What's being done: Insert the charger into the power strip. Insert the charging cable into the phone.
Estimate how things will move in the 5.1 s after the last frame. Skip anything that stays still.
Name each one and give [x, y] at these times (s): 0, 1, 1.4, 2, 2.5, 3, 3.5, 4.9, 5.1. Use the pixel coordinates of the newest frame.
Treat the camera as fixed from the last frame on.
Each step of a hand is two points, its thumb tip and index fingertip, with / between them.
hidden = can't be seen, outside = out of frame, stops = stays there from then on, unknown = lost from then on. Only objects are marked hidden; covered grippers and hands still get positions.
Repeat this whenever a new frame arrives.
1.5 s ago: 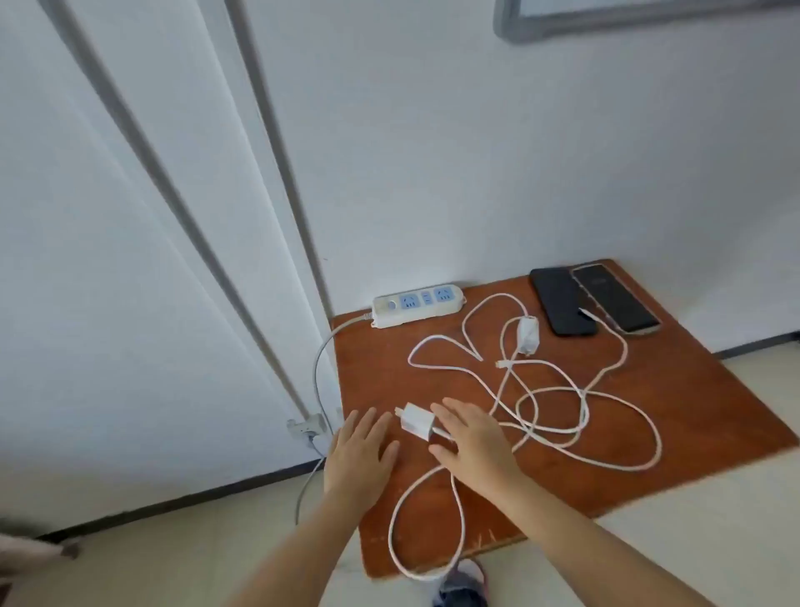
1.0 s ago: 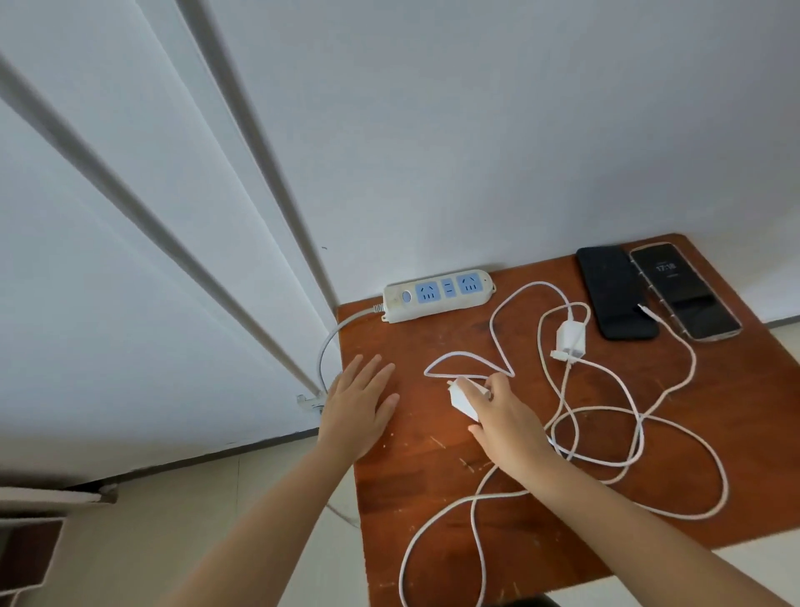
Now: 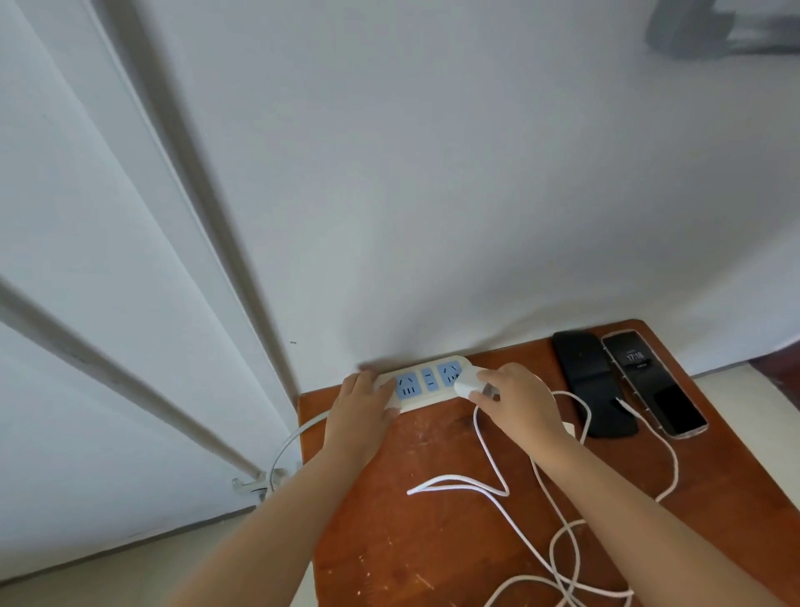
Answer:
white charger plug: [471, 383] [462, 383] [451, 376] [453, 377] [444, 369] [445, 374] [447, 379] [445, 370] [445, 370]
white charging cable: [641, 419] [641, 419] [641, 419] [641, 419] [641, 419] [641, 419] [641, 419] [576, 397] [593, 405]
white power strip: [419, 383] [419, 387] [417, 385] [423, 387] [417, 378] [417, 384] [418, 389] [403, 387] [403, 387]
left hand: [397, 398]/[393, 366] [396, 403]/[383, 365] [394, 401]/[381, 366] [398, 408]/[387, 371] [392, 402]/[382, 365] [390, 405]/[381, 367] [392, 409]/[384, 371] [546, 422]/[531, 390] [604, 427]/[594, 392]
right hand: [470, 384]/[475, 361] [461, 373]/[468, 365] [447, 348]/[460, 353] [455, 346]/[465, 355] [446, 347]/[449, 347] [444, 347]/[447, 351] [446, 379]/[449, 380] [630, 428]/[637, 407] [666, 429]/[653, 409]

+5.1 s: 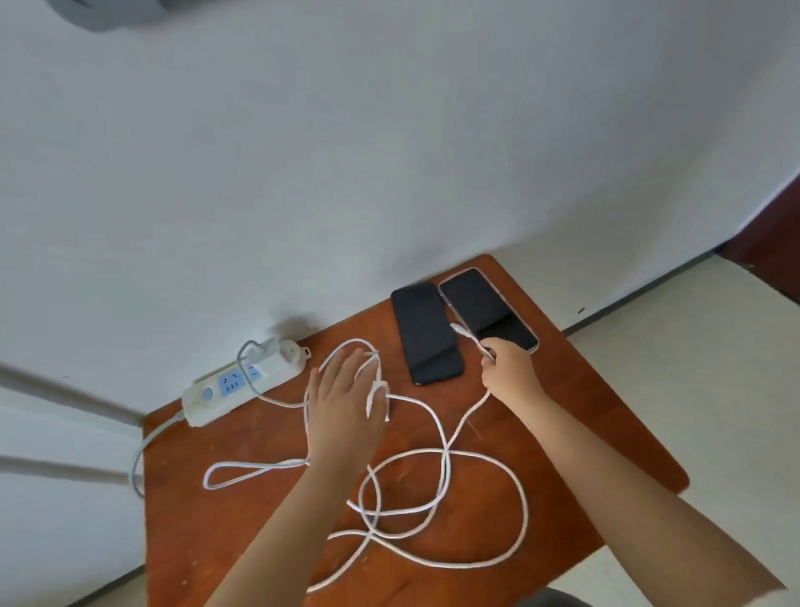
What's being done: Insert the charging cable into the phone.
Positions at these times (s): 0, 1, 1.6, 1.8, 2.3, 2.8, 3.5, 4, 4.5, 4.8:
white charging cable: [478, 344] [564, 361] [582, 341] [590, 357] [599, 374] [602, 383] [589, 387] [539, 359] stops
phone in clear case: [488, 312] [489, 313] [513, 330] [519, 342] [528, 352] [534, 361] [527, 341] [488, 307] stops
left hand: [380, 378]/[377, 345] [493, 350]/[539, 309] [535, 361]/[549, 293] [546, 373]/[562, 305] [561, 385]/[582, 320] [570, 394]/[591, 331] [553, 380]/[592, 331] [495, 337]/[542, 307] [507, 340]/[550, 309] [512, 388]/[503, 347]
right hand: [487, 356]/[482, 339] [560, 387]/[562, 372] [589, 349]/[593, 342] [596, 384]/[600, 367] [604, 413]/[613, 398] [609, 406]/[618, 393] [599, 383]/[595, 396] [593, 368]/[576, 345] [570, 369]/[576, 393] [566, 375]/[570, 381]

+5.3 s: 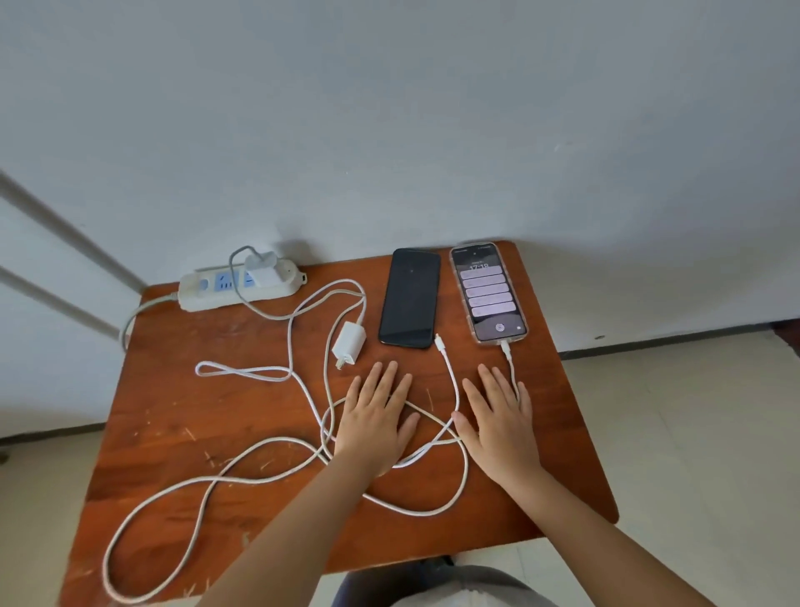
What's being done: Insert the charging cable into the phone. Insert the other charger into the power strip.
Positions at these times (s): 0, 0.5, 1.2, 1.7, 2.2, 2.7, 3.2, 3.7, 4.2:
white charger plug: [349, 343] [349, 343] [349, 343] [345, 352] [377, 361] [363, 306] [291, 301] [289, 303] [248, 342]
white power strip: [239, 283] [239, 283] [239, 283] [239, 283] [239, 283] [239, 283] [239, 283] [227, 280] [197, 280]
left hand: [419, 404]/[409, 362] [419, 409]/[411, 369] [289, 428]/[302, 399] [206, 327]/[210, 294] [242, 328]/[251, 320] [242, 344]/[245, 327] [234, 328]/[234, 312] [238, 300]/[230, 280] [171, 299]/[188, 281]
right hand: [458, 390]/[468, 408] [459, 399]/[473, 417] [362, 408]/[381, 402] [334, 331]/[363, 301] [359, 341]/[390, 321] [355, 304]/[359, 266] [308, 283]/[302, 280] [271, 302]/[284, 272] [221, 364]/[210, 324]

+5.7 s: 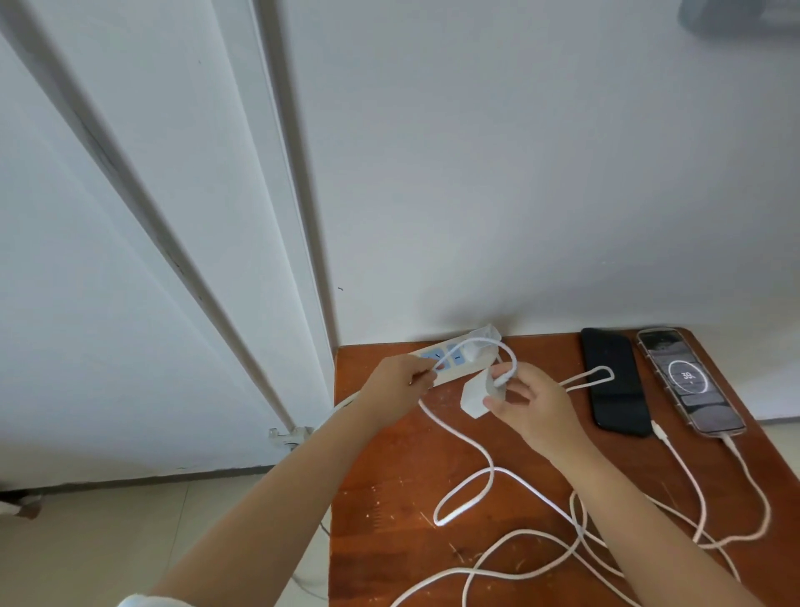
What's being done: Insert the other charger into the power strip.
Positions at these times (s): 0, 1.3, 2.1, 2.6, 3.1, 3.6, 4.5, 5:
white charger plug: [480, 393] [464, 387] [465, 391] [460, 390] [456, 383] [451, 377] [441, 368] [431, 353]
white power strip: [448, 358] [446, 371] [446, 375] [446, 376] [446, 375] [441, 371] [444, 367] [443, 351]
left hand: [431, 370]/[434, 380] [419, 405]/[408, 361] [423, 410]/[412, 365] [425, 412]/[413, 366] [425, 411]/[412, 368] [423, 411]/[407, 367] [407, 394]/[405, 355] [393, 362]/[403, 329]
right hand: [482, 396]/[483, 371] [468, 398]/[478, 378] [463, 403]/[478, 383] [455, 408]/[470, 389] [454, 389]/[471, 373] [447, 379]/[461, 361] [445, 381]/[452, 355] [469, 395]/[472, 373]

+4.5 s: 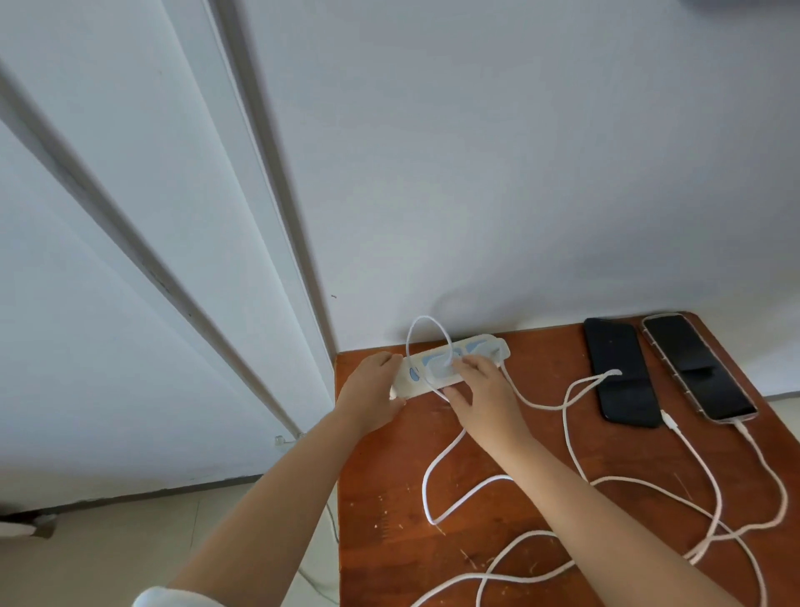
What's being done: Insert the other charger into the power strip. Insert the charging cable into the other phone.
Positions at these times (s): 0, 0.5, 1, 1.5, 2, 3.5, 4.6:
white charger plug: [441, 368] [430, 354] stops
white charging cable: [676, 431] [676, 431] [676, 431] [708, 441] [746, 444] [777, 449] [765, 448]
black phone: [621, 372] [621, 372] [621, 372] [621, 372] [635, 375] [722, 427] [721, 429]
white power strip: [445, 365] [443, 350] [435, 361] stops
left hand: [408, 396]/[404, 356] [392, 364]/[401, 330] [518, 433]/[523, 402] [623, 435]/[656, 401] [615, 400]/[671, 403] [761, 472]/[728, 396] [763, 470]/[729, 398]
right hand: [446, 382]/[452, 354] [472, 395]/[473, 371] [677, 493]/[677, 472] [718, 454]/[714, 441] [756, 470]/[755, 455] [799, 467]/outside [788, 464]/outside

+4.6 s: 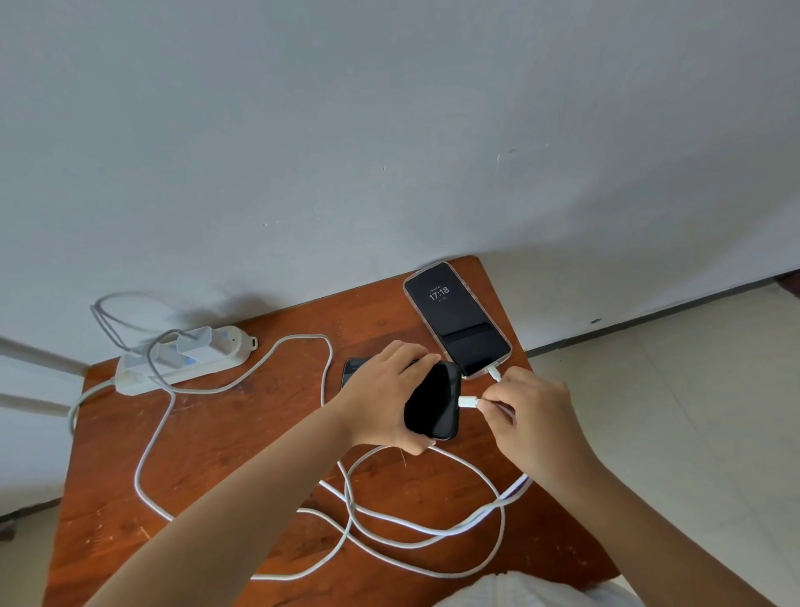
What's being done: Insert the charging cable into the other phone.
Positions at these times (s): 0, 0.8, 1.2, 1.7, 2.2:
white charging cable: [475, 403] [474, 402] [388, 405] stops
black phone: [405, 397] [407, 384] [387, 355] [374, 336] [372, 334]
left hand: [435, 436]/[440, 357] [439, 419]/[453, 344] [391, 395]/[438, 345] [367, 361]/[420, 349] [364, 378]/[373, 335]
right hand: [480, 421]/[485, 409] [477, 417]/[482, 412] [479, 385]/[488, 381] [442, 410]/[470, 358] [447, 404]/[475, 354]

